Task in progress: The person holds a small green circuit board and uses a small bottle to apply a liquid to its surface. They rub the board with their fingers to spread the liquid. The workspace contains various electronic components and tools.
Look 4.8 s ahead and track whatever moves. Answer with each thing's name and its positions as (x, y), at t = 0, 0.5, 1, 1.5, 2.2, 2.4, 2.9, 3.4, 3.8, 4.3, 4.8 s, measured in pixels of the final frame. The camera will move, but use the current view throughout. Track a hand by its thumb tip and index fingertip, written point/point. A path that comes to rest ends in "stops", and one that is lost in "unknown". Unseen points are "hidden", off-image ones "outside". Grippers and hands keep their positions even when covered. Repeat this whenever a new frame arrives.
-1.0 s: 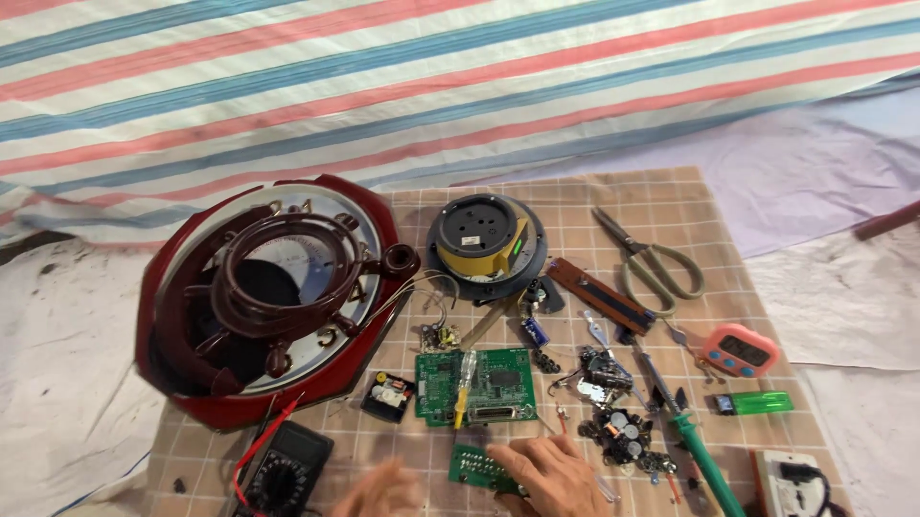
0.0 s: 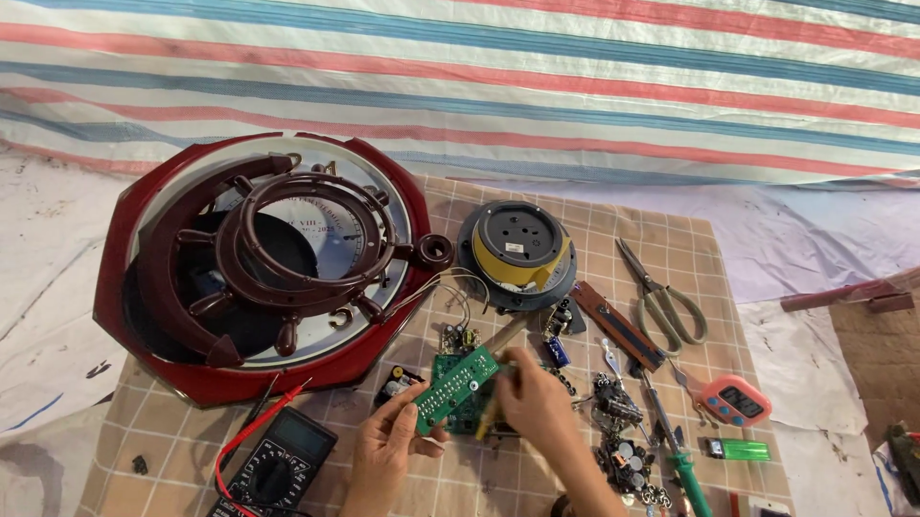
small narrow green circuit board: (456, 388) (500, 426) (499, 425) (509, 433) (520, 462) (518, 462) (519, 461) (520, 461) (515, 461) stops
clear and yellow tester screwdriver: (492, 406) (582, 397) (575, 385) (573, 447) (570, 477) (567, 478) (576, 483) (570, 484) (564, 485) (557, 482) (560, 494)
left hand: (412, 408)/(426, 385) (460, 434)/(472, 417) (457, 433)/(467, 414) (471, 439)/(487, 424) (485, 461)/(499, 448) (482, 463)/(500, 448) (483, 460)/(500, 449) (486, 461)/(500, 451) (482, 460)/(499, 450) stops
right hand: (501, 385)/(497, 370) (604, 422)/(598, 401) (597, 388)/(595, 350) (583, 451)/(580, 428) (587, 480)/(580, 462) (586, 480)/(578, 466) (608, 495)/(576, 487) (597, 490)/(570, 483) (596, 493)/(562, 494) (586, 491)/(568, 491) (583, 506)/(567, 510)

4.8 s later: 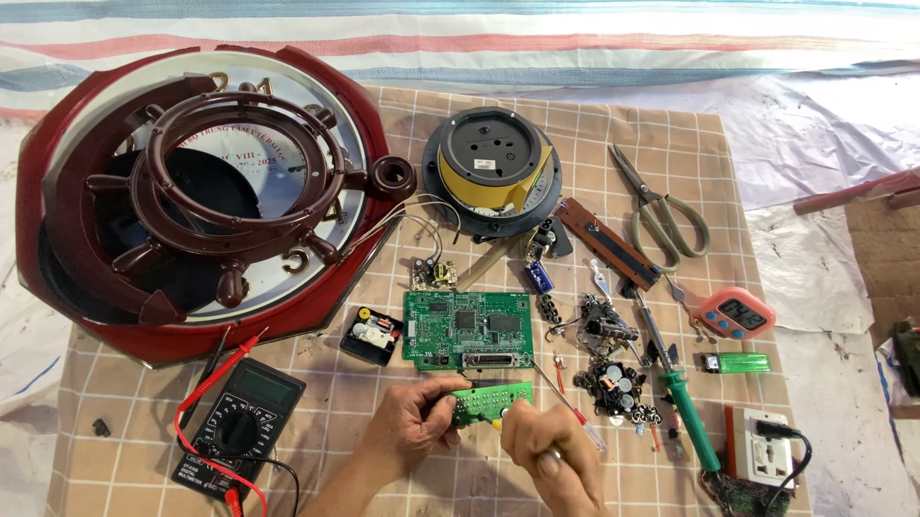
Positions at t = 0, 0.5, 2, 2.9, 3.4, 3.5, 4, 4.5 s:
clear and yellow tester screwdriver: (523, 441) (526, 422) (529, 429) (532, 432) (536, 433) (539, 436) (528, 429) (529, 435)
right hand: (543, 457)/(528, 460) (549, 431)/(548, 424) (558, 448)/(549, 446) (559, 459)/(549, 448) (569, 418)/(576, 390) (554, 433)/(576, 400) (566, 447)/(536, 452) (547, 453)/(543, 422)

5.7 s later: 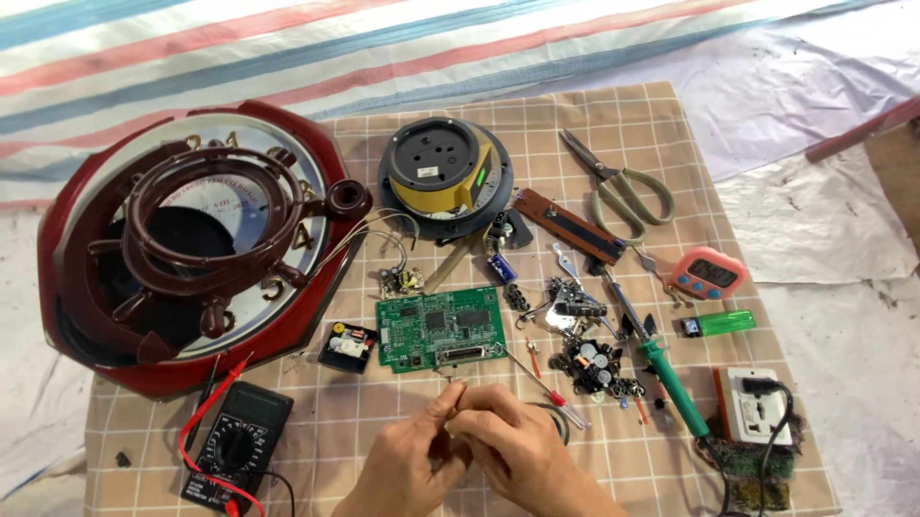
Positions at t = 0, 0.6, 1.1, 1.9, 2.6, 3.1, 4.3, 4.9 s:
clear and yellow tester screwdriver: hidden (403, 435) (412, 415) (426, 418) (413, 429) (416, 417) (422, 422) (443, 438)
left hand: (470, 449)/(455, 381) (414, 440)/(406, 401) (422, 422)/(414, 390) (437, 422)/(437, 405) (420, 434)/(405, 412) (426, 424)/(412, 383) (417, 428)/(425, 411) (472, 454)/(438, 435)
right hand: (463, 426)/(452, 426) (486, 400)/(463, 383) (474, 428)/(465, 400) (478, 410)/(469, 395) (475, 426)/(471, 392) (477, 412)/(470, 392) stops

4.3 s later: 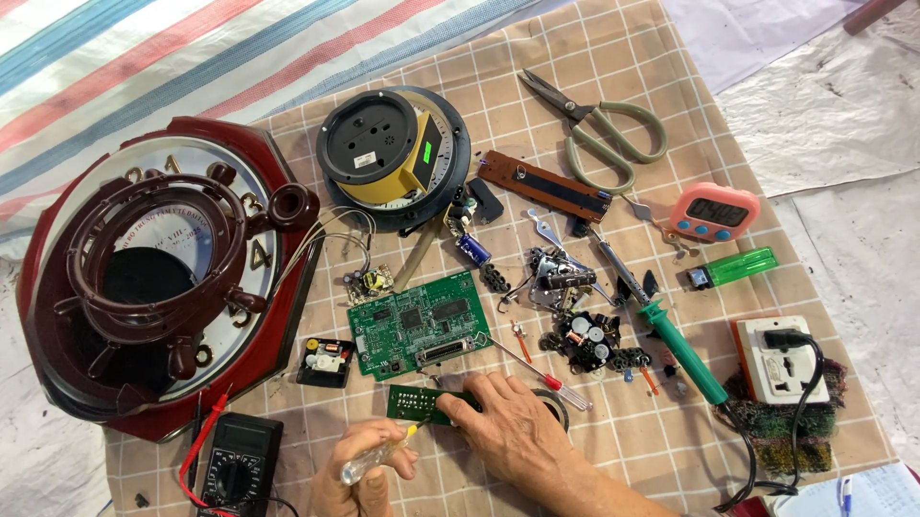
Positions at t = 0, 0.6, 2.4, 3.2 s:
clear and yellow tester screwdriver: (381, 452) (405, 466) hidden (411, 423)
left hand: (372, 463)/(387, 436) (438, 480)/(402, 462) (397, 426)/(408, 427) (409, 423)/(402, 407)
right hand: (457, 416)/(442, 402) (460, 416)/(440, 402) (463, 422)/(446, 402) (456, 436)/(446, 398)

